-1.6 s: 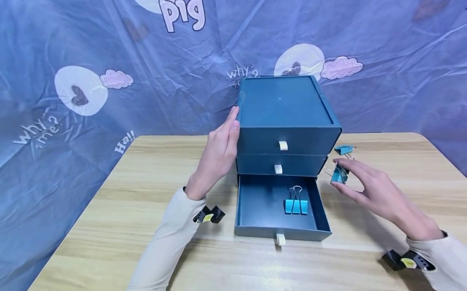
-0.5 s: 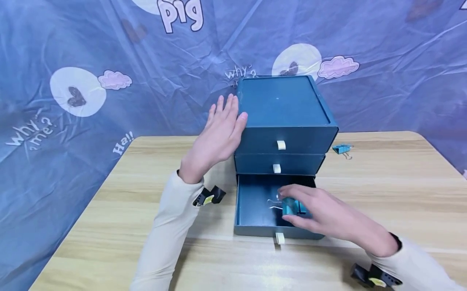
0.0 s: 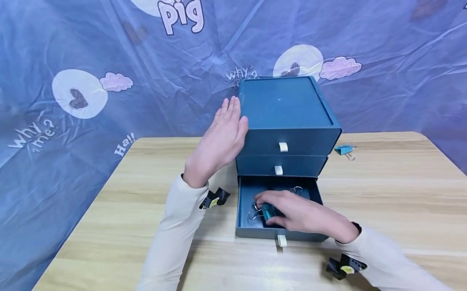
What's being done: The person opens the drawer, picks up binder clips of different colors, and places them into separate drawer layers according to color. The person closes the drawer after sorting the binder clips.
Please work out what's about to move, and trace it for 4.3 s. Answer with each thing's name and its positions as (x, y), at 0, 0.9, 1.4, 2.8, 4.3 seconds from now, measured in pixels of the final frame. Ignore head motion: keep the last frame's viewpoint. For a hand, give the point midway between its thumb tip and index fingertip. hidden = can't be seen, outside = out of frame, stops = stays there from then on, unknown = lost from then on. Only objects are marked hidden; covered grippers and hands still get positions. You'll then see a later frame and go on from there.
teal binder clip: (268, 212) (259, 220) (259, 221) stops
teal binder clip: (344, 150) (344, 150) (344, 150) (344, 150) (339, 158)
right hand: (265, 216) (257, 223) (259, 221) (352, 151) (340, 156)

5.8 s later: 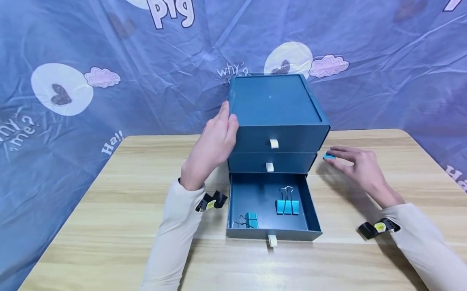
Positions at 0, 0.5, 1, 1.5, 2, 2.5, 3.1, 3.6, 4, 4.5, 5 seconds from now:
teal binder clip: (330, 158) (329, 171) (313, 189) (288, 194) (269, 203) (264, 202) (261, 204) stops
right hand: (334, 158) (332, 172) (317, 192) (289, 199) (269, 207) (263, 206) (258, 209) (263, 209) (278, 240) (266, 259) (263, 255)

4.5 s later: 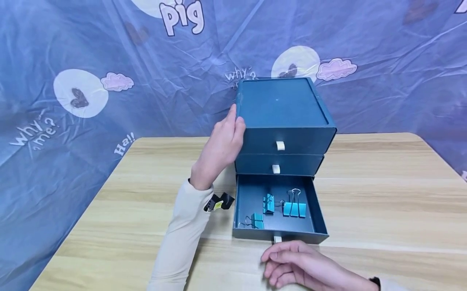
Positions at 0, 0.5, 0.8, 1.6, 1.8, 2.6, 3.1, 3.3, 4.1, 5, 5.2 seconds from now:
dark blue drawer with white pull tab: (278, 209) (278, 209) (276, 208) (278, 202) (277, 201) (278, 190) stops
right hand: (272, 260) (269, 255) (272, 247) (273, 236) (272, 234) (274, 218) (273, 215) stops

